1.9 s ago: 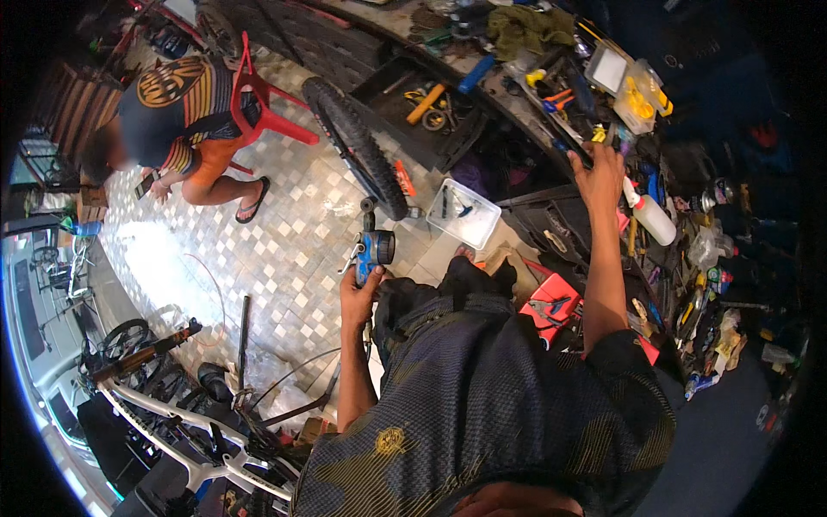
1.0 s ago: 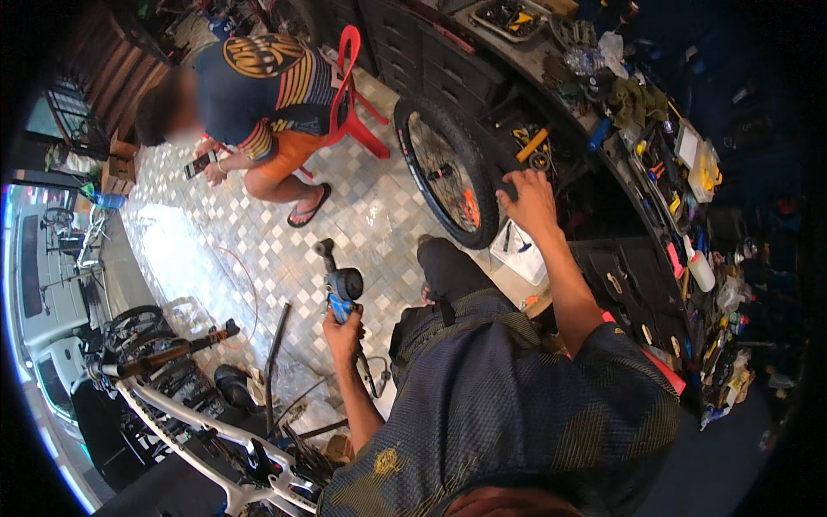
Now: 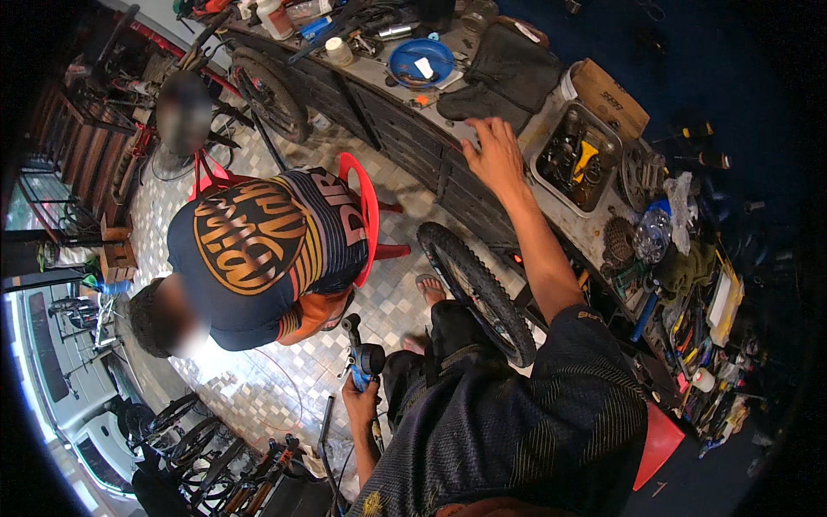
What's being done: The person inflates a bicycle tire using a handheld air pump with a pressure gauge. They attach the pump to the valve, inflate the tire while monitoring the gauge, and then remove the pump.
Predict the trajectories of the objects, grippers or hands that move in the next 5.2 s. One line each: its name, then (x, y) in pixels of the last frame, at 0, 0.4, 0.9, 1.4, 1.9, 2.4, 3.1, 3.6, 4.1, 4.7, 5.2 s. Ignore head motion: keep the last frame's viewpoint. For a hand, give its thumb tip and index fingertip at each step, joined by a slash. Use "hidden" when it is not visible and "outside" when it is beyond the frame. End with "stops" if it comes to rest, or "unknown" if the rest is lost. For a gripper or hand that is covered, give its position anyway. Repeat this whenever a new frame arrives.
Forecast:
blue tire inflator with pressure gauge: (364, 362) (348, 350) (315, 306) (313, 271) (318, 251) (325, 239) (330, 239) (330, 234) (332, 252) (329, 263) (325, 319)
dark gray cloth: (507, 78) (510, 68) (533, 79) stops
small metal valve adapter: hidden hidden hidden hidden hidden hidden hidden hidden hidden (376, 33) (369, 110)
left hand: (374, 379)/(370, 374) (357, 368)/(355, 358) (321, 326)/(318, 318) (319, 291)/(317, 282) (328, 268)/(324, 258) (336, 250)/(331, 242) (336, 253)/(334, 244) (338, 247)/(334, 239) (340, 268)/(336, 256) (336, 280)/(333, 268) (331, 337)/(330, 325)
right hand: (466, 141)/(470, 123) (503, 100)/(507, 100) (555, 82)/(567, 71) (460, 43)/(464, 32) (394, 53)/(380, 43) (396, 54)/(378, 52) (388, 61)/(378, 58) (378, 55)/(375, 57) (389, 58)/(382, 55) (377, 31)/(375, 34) (381, 99)/(367, 104)

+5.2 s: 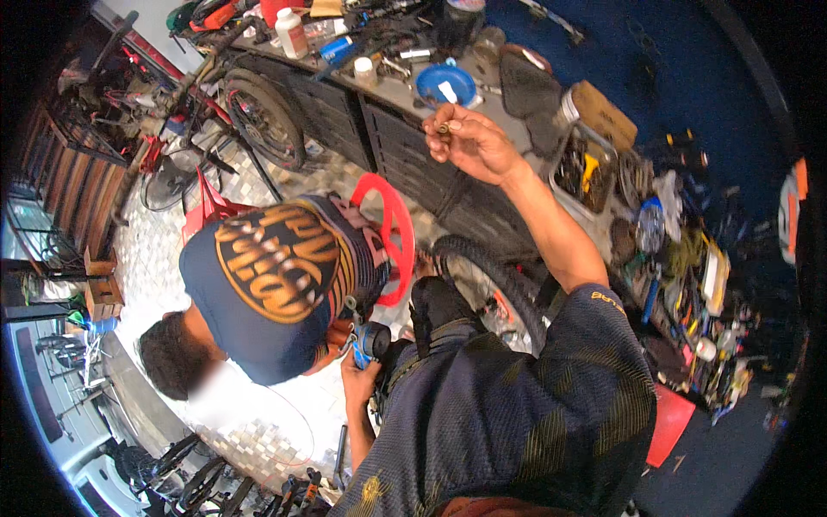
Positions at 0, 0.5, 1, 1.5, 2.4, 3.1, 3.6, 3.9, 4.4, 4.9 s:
blue tire inflator with pressure gauge: (368, 341) (382, 417) (441, 468) (461, 492) (448, 504) (443, 502) stops
bicycle wheel with black Maxxis tire: (491, 290) (491, 290) (491, 290) (489, 293) (477, 430) (461, 459) stops
small metal valve adapter: (443, 131) (569, 266) hidden hidden hidden (494, 468) (484, 482) stops
left hand: (376, 358)/(373, 347) (393, 433)/(389, 429) (454, 478)/(449, 475) (473, 498)/(470, 499) (461, 500)/(461, 502) (456, 498)/(446, 501) stops
right hand: (456, 122)/(440, 125) (572, 263)/(568, 260) (543, 304)/(539, 299) (510, 347)/(530, 324) (489, 474)/(501, 460) (499, 468)/(495, 467) (484, 480)/(482, 479) (483, 484)/(482, 483) stops

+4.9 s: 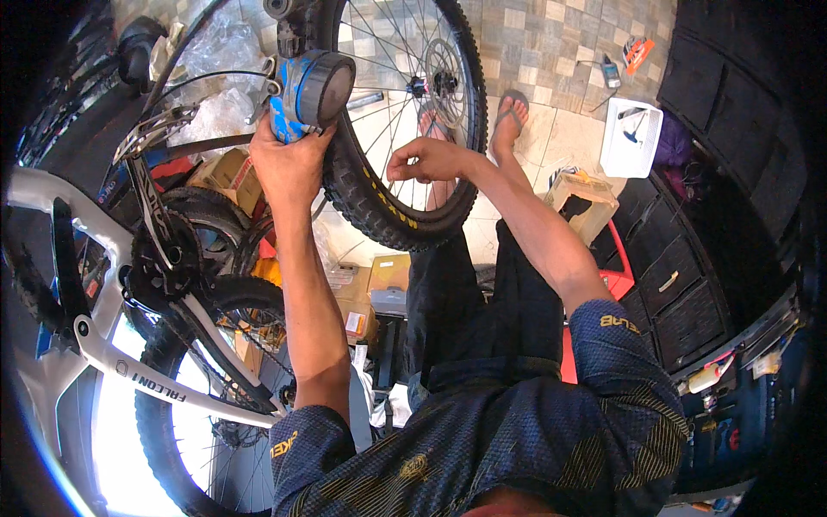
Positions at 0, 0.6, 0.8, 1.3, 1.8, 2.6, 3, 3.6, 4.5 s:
blue tire inflator with pressure gauge: (310, 93) (323, 88) (328, 87) (329, 85) (333, 85) (339, 79) (341, 82) (350, 60) (448, 149)
bicycle wheel with black Maxxis tire: (394, 101) (407, 97) (413, 93) (418, 87) (424, 87) (434, 80) (439, 71) (443, 88) (463, 142)
left hand: (332, 118)/(304, 107) (341, 116)/(315, 104) (348, 114)/(321, 103) (348, 114)/(320, 102) (352, 113)/(323, 101) (357, 109)/(322, 96) (359, 108)/(325, 94) (369, 97)/(335, 93) (441, 177)/(401, 149)
right hand: (390, 178)/(389, 181) (397, 178)/(395, 184) (391, 179)/(398, 184) (392, 176)/(402, 185) (393, 176)/(394, 183) (399, 177)/(395, 182) (399, 177)/(397, 183) (558, 241)/(558, 238) (554, 251)/(550, 255)

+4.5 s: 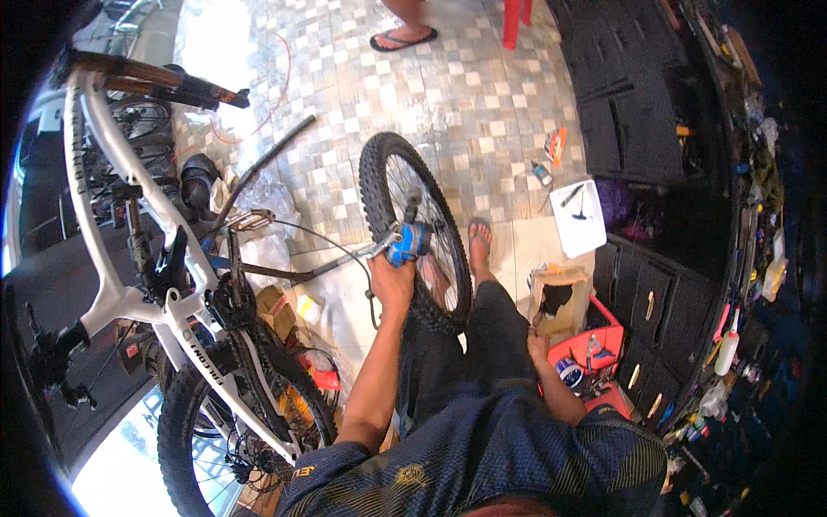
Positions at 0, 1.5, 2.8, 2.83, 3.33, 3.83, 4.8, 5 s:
blue tire inflator with pressure gauge: (408, 240) (780, 230) (451, 265) (448, 263) (455, 279) (444, 301) (448, 311) (453, 295)
bicycle wheel with black Maxxis tire: (415, 230) (415, 230) (415, 230) (415, 230) (415, 230) (415, 230) (399, 240) (398, 244)
left hand: (407, 257)/(384, 244) (403, 333)/(385, 288) (375, 265)/(384, 255) (372, 262)/(383, 253) (374, 250)/(392, 258) (385, 276)/(393, 259) (366, 276)/(345, 276) (347, 276)/(366, 273)
right hand: (527, 322)/(530, 330) (760, 199)/(759, 163) (487, 277)/(472, 240) (487, 278)/(471, 239) (497, 289)/(479, 245) (479, 313)/(461, 267) (466, 325)/(464, 300) (463, 310)/(464, 292)

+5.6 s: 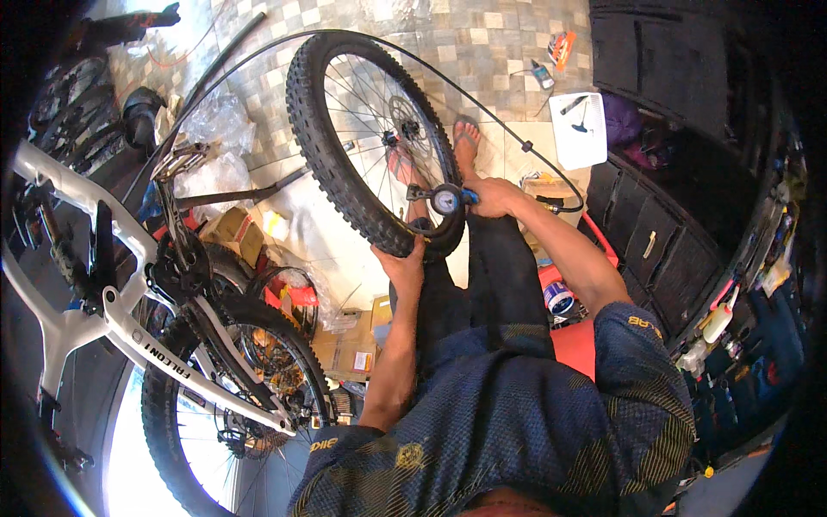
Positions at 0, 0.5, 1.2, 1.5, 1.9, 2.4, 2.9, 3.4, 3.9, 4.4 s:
blue tire inflator with pressure gauge: (448, 200) (459, 177) (489, 136) (490, 152) (489, 149) (493, 143) (457, 190) (454, 191) stops
bicycle wheel with black Maxxis tire: (376, 145) (382, 155) (379, 155) (375, 158) (379, 152) (333, 98) (372, 116) (375, 117) (369, 120) (366, 122)
left hand: (420, 234)/(382, 230) (363, 197)/(337, 195) (337, 178)/(314, 185) (294, 121)/(284, 137) (315, 112)/(298, 124) (306, 171)/(277, 167) (346, 206)/(352, 201) (350, 207)/(366, 198) (349, 205)/(361, 200) (348, 204)/(357, 201)
right hand: (474, 210)/(466, 191) (479, 196)/(476, 174) (497, 160)/(501, 139) (498, 173)/(501, 155) (498, 172)/(500, 156) (503, 162)/(503, 138) (487, 196)/(475, 168) (480, 195)/(468, 169) stops

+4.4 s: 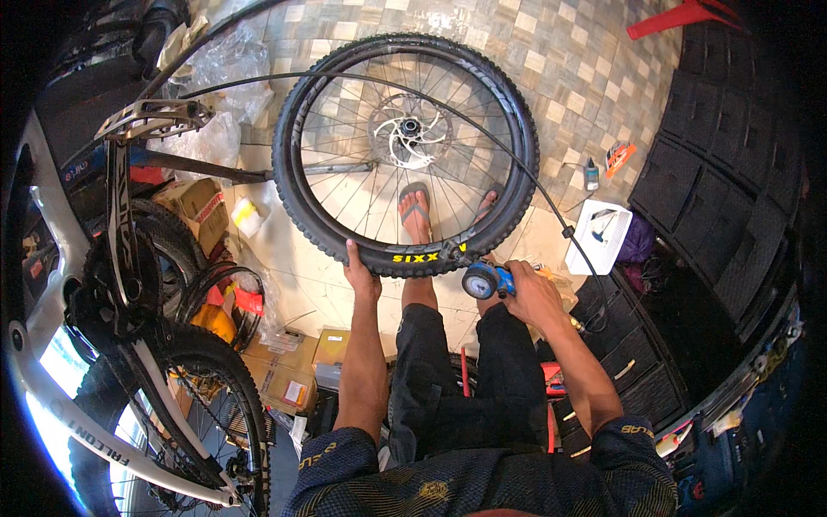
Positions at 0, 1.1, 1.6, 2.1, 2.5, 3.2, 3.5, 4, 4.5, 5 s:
blue tire inflator with pressure gauge: (485, 279) (485, 277) (487, 276) (487, 277) (486, 279) (476, 252) (455, 227) (445, 217) (467, 252) (457, 208)
bicycle wheel with black Maxxis tire: (406, 153) (410, 153) (408, 153) (408, 154) (407, 152) (398, 137) (387, 130) (382, 129) (392, 140) (366, 149)
left hand: (348, 242)/(357, 239) (333, 238)/(351, 237) (331, 237)/(349, 237) (332, 237)/(349, 236) (333, 236)/(350, 236) (313, 208)/(325, 208) (297, 192)/(306, 191) (271, 192)/(280, 182) (296, 202)/(295, 196) (302, 221)/(308, 200)
right hand: (510, 295)/(511, 266) (511, 294)/(514, 265) (513, 294)/(514, 264) (512, 294)/(515, 266) (510, 296)/(513, 267) (498, 272)/(504, 247) (479, 244)/(484, 219) (476, 223)/(473, 199) (495, 255)/(493, 235) (480, 230)/(482, 208)

